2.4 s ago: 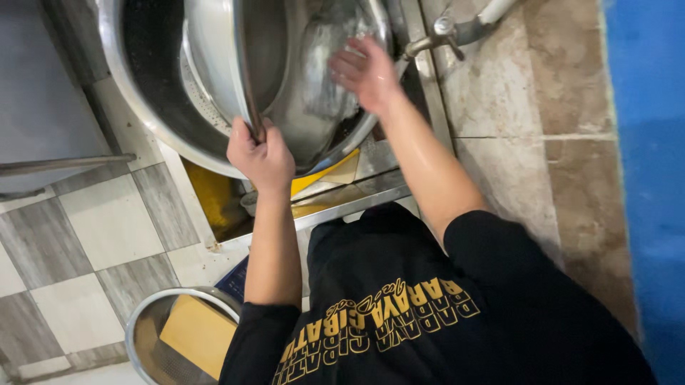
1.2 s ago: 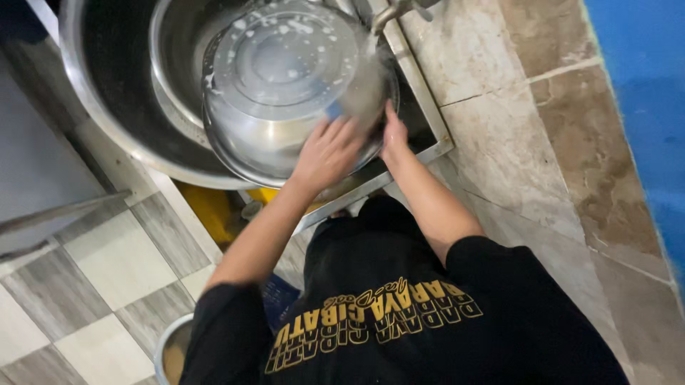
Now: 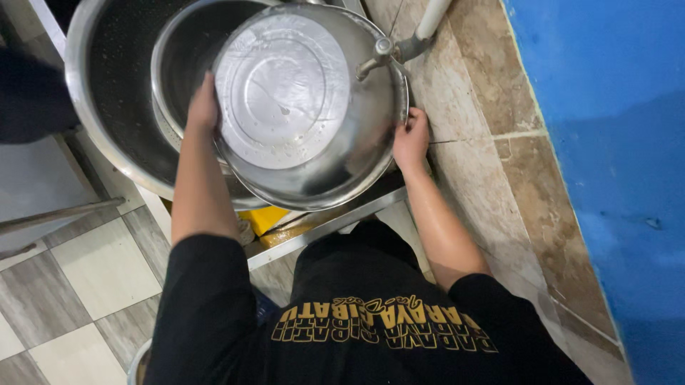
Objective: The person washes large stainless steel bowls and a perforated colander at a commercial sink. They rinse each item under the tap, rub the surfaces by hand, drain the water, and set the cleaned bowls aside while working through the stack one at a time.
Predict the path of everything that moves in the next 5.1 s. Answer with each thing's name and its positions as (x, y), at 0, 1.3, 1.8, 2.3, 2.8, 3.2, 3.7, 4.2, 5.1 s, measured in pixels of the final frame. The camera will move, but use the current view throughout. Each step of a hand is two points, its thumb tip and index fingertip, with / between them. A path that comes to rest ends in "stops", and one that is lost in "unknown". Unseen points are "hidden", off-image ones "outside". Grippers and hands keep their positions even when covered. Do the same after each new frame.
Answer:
large stainless steel bowl: (308, 105) (281, 75) (304, 87) (309, 88) (292, 85) (304, 95) (303, 102) (302, 109) (298, 126)
left hand: (213, 65)/(216, 71) (341, 125)/(327, 86) (335, 133)/(338, 104) (257, 139)/(250, 135) (365, 130)/(375, 108) (320, 64)/(315, 28) (218, 81)/(232, 95) (288, 188)/(264, 178) (306, 159)/(302, 137)
right hand: (399, 116)/(405, 106) (350, 77)/(338, 75) (357, 107)/(348, 108) (347, 128)/(337, 125) (360, 117)/(355, 108) (355, 129)/(345, 128) (361, 136)/(352, 132) (346, 161)/(335, 151) (372, 164)/(355, 155)

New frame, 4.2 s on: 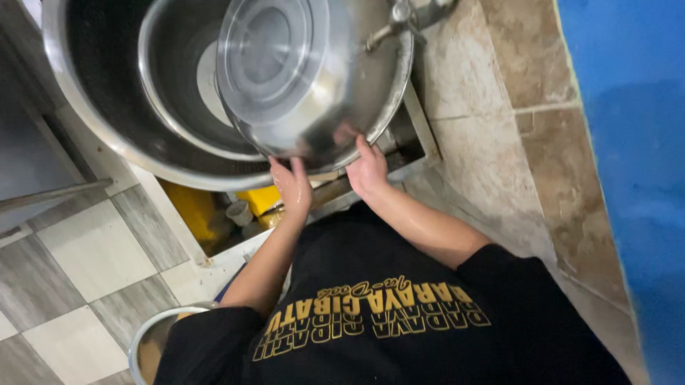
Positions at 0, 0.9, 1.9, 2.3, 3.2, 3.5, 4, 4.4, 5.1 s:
large stainless steel bowl: (312, 70) (311, 88) (328, 108) (307, 75) (247, 72) (278, 77) (285, 41) (326, 154) (345, 155)
left hand: (296, 157)/(271, 147) (320, 125)/(316, 100) (294, 16)/outside (213, 125)/(222, 109) (201, 108)/(183, 87) (231, 140)/(210, 124) (200, 11)/outside (210, 152)/(223, 147) (352, 67)/(351, 65)
right hand: (360, 128)/(348, 117) (387, 131)/(369, 121) (416, 138)/(400, 131) (399, 100)/(381, 103) (347, 22)/(339, 33) (370, 20)/(381, 14) (362, 70)/(351, 70) (422, 144)/(425, 136) (440, 164)/(447, 160)

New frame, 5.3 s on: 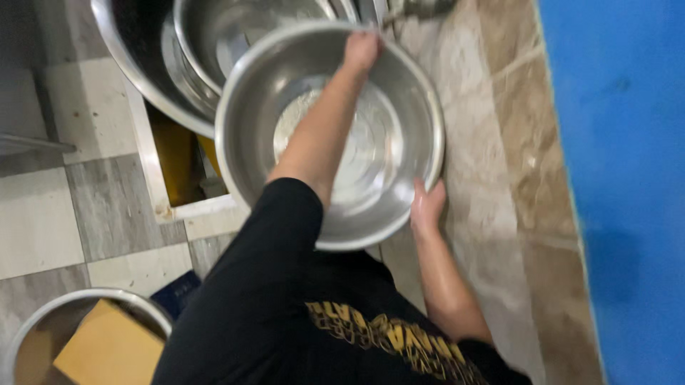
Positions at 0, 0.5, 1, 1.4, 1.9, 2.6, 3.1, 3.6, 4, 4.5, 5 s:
large stainless steel bowl: (334, 137) (330, 140) (331, 140) (334, 142) (329, 131) (303, 117) (307, 108) (295, 97) (305, 100) (310, 110) (313, 113)
left hand: (386, 18)/(389, 27) (393, 24)/(399, 20) (406, 31)/(415, 27) (332, 58)/(329, 60) (248, 158)/(240, 150) (249, 150)/(240, 142) (259, 156)/(247, 151) (264, 153)/(247, 148) (266, 148)/(246, 143) (244, 137)/(233, 141) (246, 106)/(218, 98)
right hand: (415, 174)/(424, 170) (414, 166)/(416, 158) (410, 173)/(412, 164) (413, 173)/(414, 168) (421, 159)/(424, 156) (384, 25)/(372, 27) (354, 16)/(351, 13) (361, 5)/(345, 14) (371, 65)/(383, 38) (373, 78)/(384, 66) (372, 112)/(383, 104)

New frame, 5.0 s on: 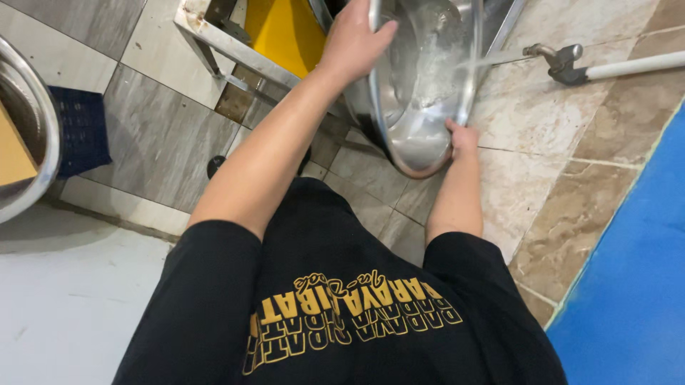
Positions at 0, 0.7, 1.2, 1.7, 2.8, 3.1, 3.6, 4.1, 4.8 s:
large stainless steel bowl: (415, 70) (350, 74) (132, 68) (189, 168) outside outside outside outside outside
yellow cutting board: (13, 150) (13, 150) (13, 150) (13, 150) outside outside outside outside outside
left hand: (403, 14)/outside (220, 60)/(218, 48) (78, 197)/(69, 198) (208, 176)/(209, 177) outside outside outside outside outside
right hand: (441, 109)/(448, 110) (455, 90)/(466, 82) outside (232, 136)/(234, 139) outside outside outside outside (216, 111)/(227, 108)

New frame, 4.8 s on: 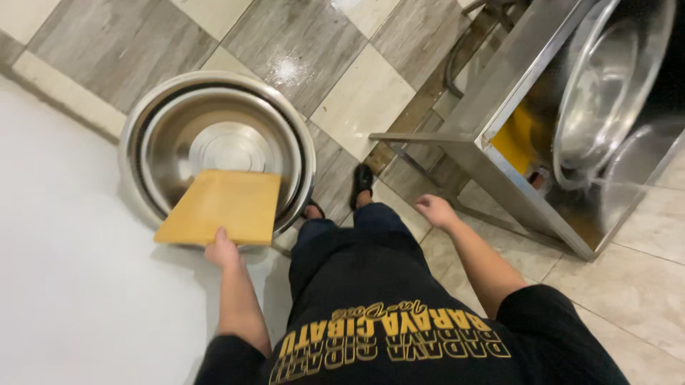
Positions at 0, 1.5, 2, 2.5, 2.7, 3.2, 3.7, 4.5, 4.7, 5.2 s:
large stainless steel bowl: hidden (585, 118) (583, 176) (593, 172) (591, 172) (582, 173) (585, 173) (584, 174) (597, 175) (588, 175)
yellow cutting board: (223, 207) (481, 194) stops
left hand: (220, 220)/(217, 217) (405, 217)/(399, 216) (556, 117)/(543, 112) (591, 126)/(587, 118) (584, 127)/(581, 118) (556, 135)/(552, 126) (560, 137)/(553, 130) (549, 131)/(535, 139) (561, 139)/(547, 142) (549, 144)/(540, 140)
right hand: (411, 204)/(413, 201) (586, 158)/(583, 157) (572, 236)/(579, 231) (564, 205)/(580, 205) (530, 200)/(547, 183) (551, 149)/(565, 139) (582, 210)/(592, 198) (607, 120)/(607, 126) (554, 196)/(569, 184) (574, 120)/(584, 104)

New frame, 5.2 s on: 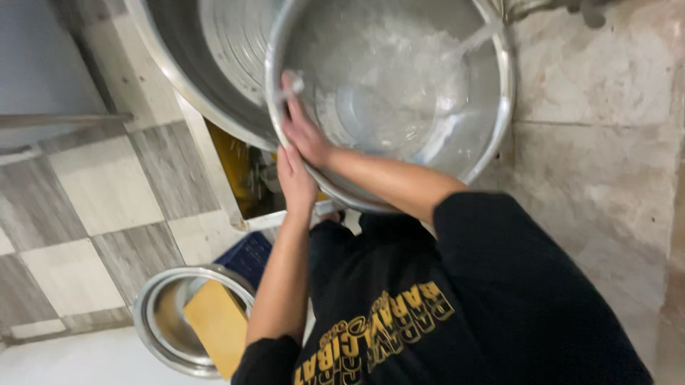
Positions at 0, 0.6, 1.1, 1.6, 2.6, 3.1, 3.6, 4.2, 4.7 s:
large stainless steel bowl: (390, 91) (384, 90) (382, 92) (389, 61) (272, 101) (149, 127) (41, 41) outside outside
left hand: (290, 145)/(295, 134) (295, 148)/(301, 147) (292, 145)/(297, 147) (329, 127)/(316, 115) (189, 181)/(175, 169) (57, 211)/(79, 205) (12, 126)/(39, 128) outside outside
right hand: (274, 109)/(268, 76) (441, 71)/(446, 38) (299, 127)/(295, 98) (486, 95)/(517, 85) (408, 60)/(412, 61) (297, 73)/(310, 66) outside outside outside

